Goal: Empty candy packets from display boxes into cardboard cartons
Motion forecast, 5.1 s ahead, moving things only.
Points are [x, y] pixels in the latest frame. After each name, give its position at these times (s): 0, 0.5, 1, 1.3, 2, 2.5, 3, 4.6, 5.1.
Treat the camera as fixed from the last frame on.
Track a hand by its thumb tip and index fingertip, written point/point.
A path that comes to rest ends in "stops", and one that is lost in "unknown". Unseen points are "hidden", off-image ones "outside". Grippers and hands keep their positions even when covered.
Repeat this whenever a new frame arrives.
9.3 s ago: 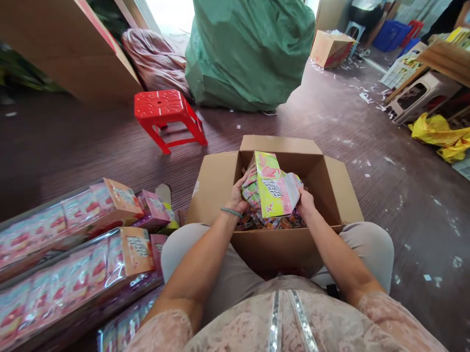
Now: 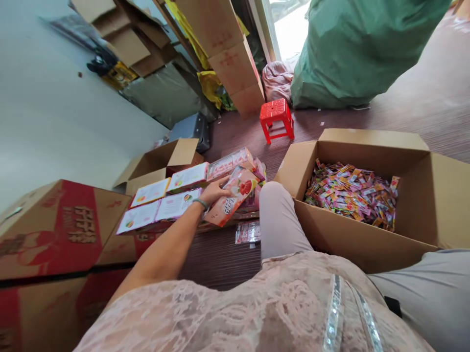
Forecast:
orange grapefruit candy box: [231, 196] [321, 186] [364, 181] [382, 174] [399, 179] [368, 178] [366, 146] [360, 194] [362, 154]
left hand: [234, 193]/[234, 178] [293, 178]/[301, 172] [337, 169]/[341, 165] [352, 162]/[355, 157] unknown

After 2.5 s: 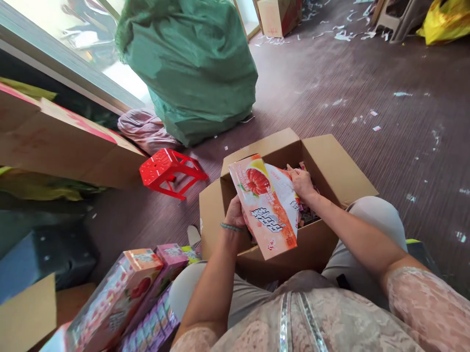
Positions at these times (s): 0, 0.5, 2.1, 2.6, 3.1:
orange grapefruit candy box: [265, 205] [240, 184] [274, 218] [249, 186] [272, 186]
left hand: [247, 184]/[259, 179] [223, 186]/[234, 177] unknown
right hand: [283, 162]/[293, 179] [281, 186]/[272, 172] [282, 167]/[284, 180] [280, 203]/[274, 173] [280, 189]/[287, 152]

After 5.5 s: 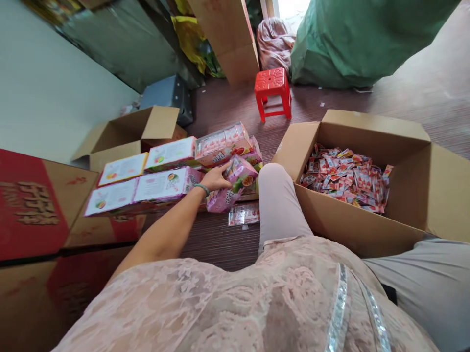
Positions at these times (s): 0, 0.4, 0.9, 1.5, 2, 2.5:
purple passion fruit candy box: [232, 183] [260, 148] [375, 183] [367, 165] [362, 153] [362, 134]
left hand: [232, 187]/[234, 168] [226, 136]/[231, 135] [345, 156]/[347, 151] [355, 131]/[362, 146] unknown

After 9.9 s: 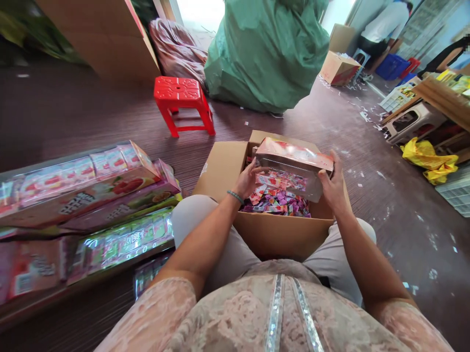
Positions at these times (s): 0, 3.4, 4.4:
green and pink guava candy box: [126, 246] [264, 183] [274, 187]
left hand: [254, 156]/[267, 165] [246, 161]/[253, 162] [262, 162]/[267, 166]
right hand: [319, 168]/[327, 151] [286, 155]/[273, 163] unknown

